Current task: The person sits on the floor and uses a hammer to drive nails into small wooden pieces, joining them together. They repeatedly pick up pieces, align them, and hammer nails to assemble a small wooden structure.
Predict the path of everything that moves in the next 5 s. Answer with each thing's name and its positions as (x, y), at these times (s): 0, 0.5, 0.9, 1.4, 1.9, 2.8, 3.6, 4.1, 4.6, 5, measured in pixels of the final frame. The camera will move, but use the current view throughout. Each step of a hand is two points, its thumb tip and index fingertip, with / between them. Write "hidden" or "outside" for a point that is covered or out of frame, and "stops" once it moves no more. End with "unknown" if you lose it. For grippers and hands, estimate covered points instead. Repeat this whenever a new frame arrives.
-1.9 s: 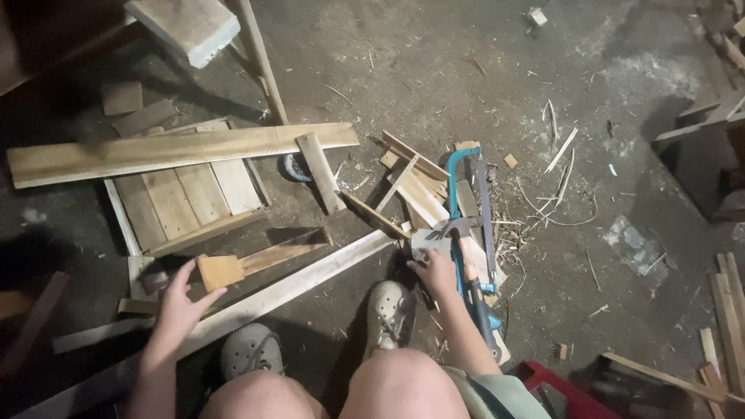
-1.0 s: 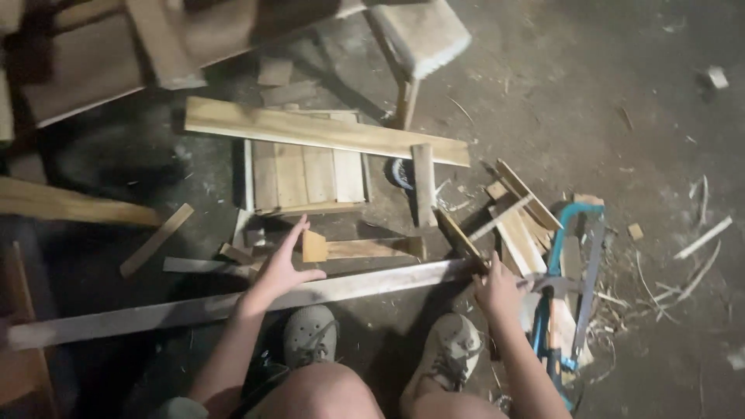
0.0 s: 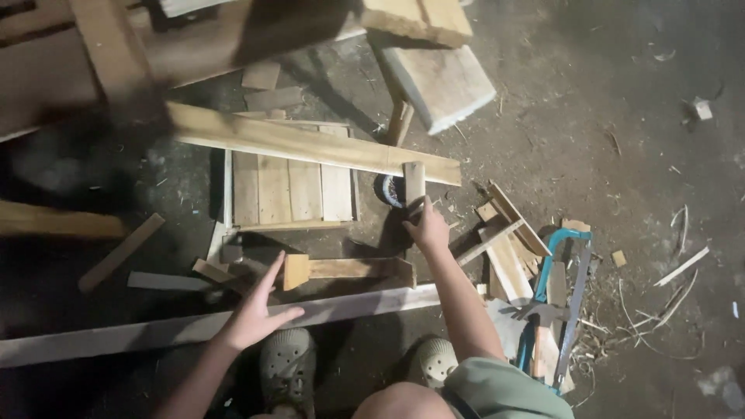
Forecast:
short flat wooden slat: (414, 192) (441, 207) (453, 267) (425, 271) (413, 252) (472, 286) (469, 290) (434, 295) (388, 292) (399, 338)
left hand: (301, 314)/(283, 252) (291, 300)/(271, 250) (285, 347)/(273, 301) outside/(398, 363) (394, 369)/(385, 323) (382, 338)/(378, 348) (378, 339)/(377, 334) (358, 306)/(359, 300) (317, 288)/(317, 291) (385, 339)/(382, 311)
right hand: (408, 227)/(426, 199) (437, 244)/(434, 214) (474, 323)/(435, 280) (424, 338)/(425, 289) (386, 323)/(439, 253) (447, 317)/(446, 318) (439, 323)/(442, 319) (420, 308)/(421, 309) (464, 405)/(457, 299) (385, 344)/(407, 354)

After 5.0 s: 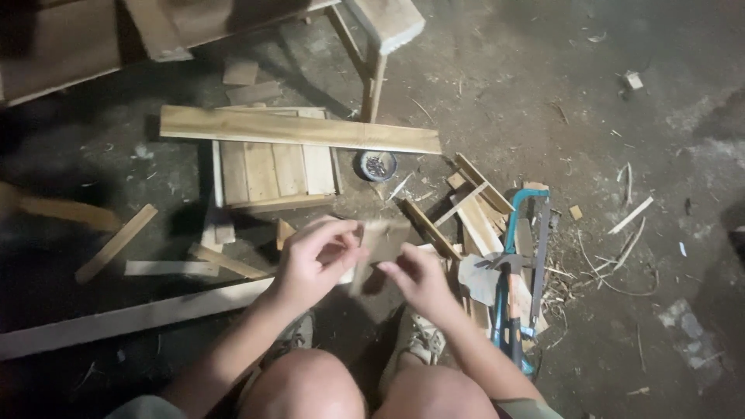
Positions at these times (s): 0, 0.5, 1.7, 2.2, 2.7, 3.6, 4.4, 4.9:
short flat wooden slat: (380, 265) (369, 242) (319, 246) (314, 255) (314, 255) (302, 256) (301, 255) (326, 256)
claw hammer with black grip: (513, 303) (513, 303) (520, 258) (459, 265) (459, 267) (456, 272) (453, 274) (448, 258)
left hand: (365, 248)/(360, 224) (353, 277)/(364, 221) (327, 266)/(340, 236) (330, 275)/(331, 240) (330, 281)/(328, 249) (309, 278)/(312, 241) (314, 280)/(315, 238) (337, 277)/(335, 238)
right hand: (367, 266)/(387, 273) (373, 265)/(378, 268) (509, 275)/(527, 264) (450, 266)/(444, 249) (450, 265)/(444, 251) (453, 276)/(446, 248) (454, 281)/(443, 248) (445, 259)/(435, 245)

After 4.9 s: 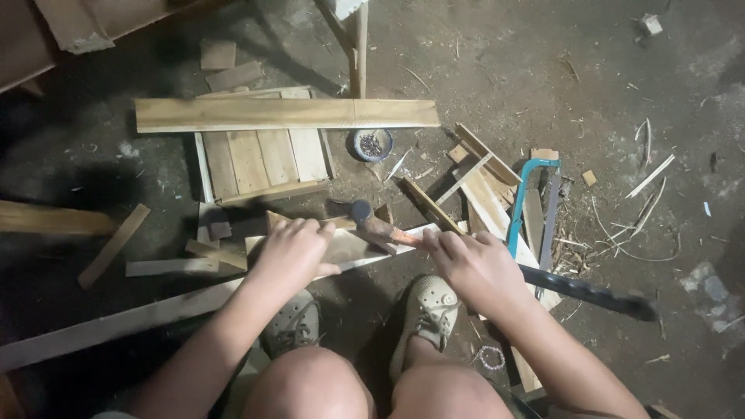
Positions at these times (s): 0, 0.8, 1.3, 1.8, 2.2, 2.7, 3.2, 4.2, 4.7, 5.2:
short flat wooden slat: (320, 248) (317, 244) (311, 237) (312, 234) (315, 195) (320, 226) (327, 224) (335, 221) (335, 221) (341, 222)
claw hammer with black grip: (442, 248) (433, 243) (430, 242) (443, 253) (481, 240) (473, 252) stops
left hand: (333, 268)/(328, 229) (332, 257)/(321, 225) (325, 249)/(329, 218) (330, 248)/(339, 213) (329, 233)/(328, 197) (332, 243)/(337, 203) (343, 244)/(342, 204) (349, 238)/(343, 209) (349, 232)/(340, 218) (348, 248)/(347, 210)
right hand: (441, 248)/(429, 233) (430, 242)/(421, 232) (434, 248)/(413, 230) (439, 258)/(439, 234) (470, 247)/(484, 262) (469, 253)/(478, 260) (429, 216)/(422, 211) (397, 205)/(387, 208) (380, 242)/(386, 203) (374, 231)/(378, 201)

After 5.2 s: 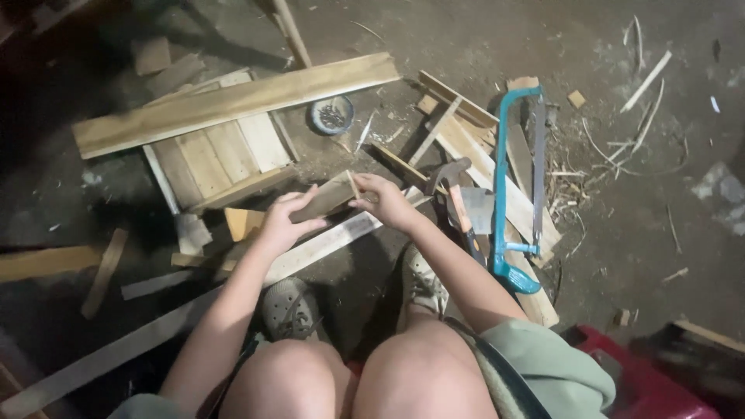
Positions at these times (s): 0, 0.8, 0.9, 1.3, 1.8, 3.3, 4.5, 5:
short flat wooden slat: (312, 203) (310, 204) (310, 203) (306, 203) (307, 205) (290, 207) stops
left hand: (325, 228)/(317, 189) (319, 225)/(317, 189) (318, 225)/(316, 188) (322, 224)/(319, 188) (322, 225)/(321, 190) (251, 253)/(196, 196) (274, 243)/(250, 189) (272, 231)/(258, 197)
right hand: (348, 206)/(347, 174) (357, 209)/(351, 172) (356, 207)/(354, 168) (352, 192)/(350, 178) (355, 194)/(356, 186) (332, 217)/(314, 191) stops

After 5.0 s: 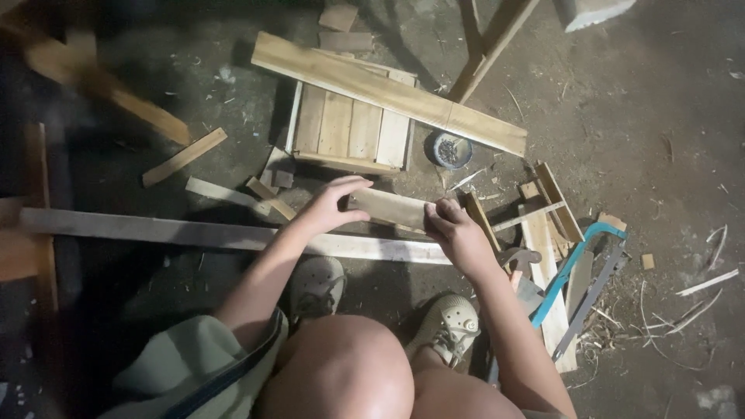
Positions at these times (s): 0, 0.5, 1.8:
claw hammer with black grip: (516, 283) (516, 283) (537, 290)
left hand: (370, 217)/(373, 182) (405, 240)/(422, 190) (407, 233)/(422, 203)
right hand: (426, 232)/(424, 209) (429, 236)/(428, 211) (529, 295)/(528, 304)

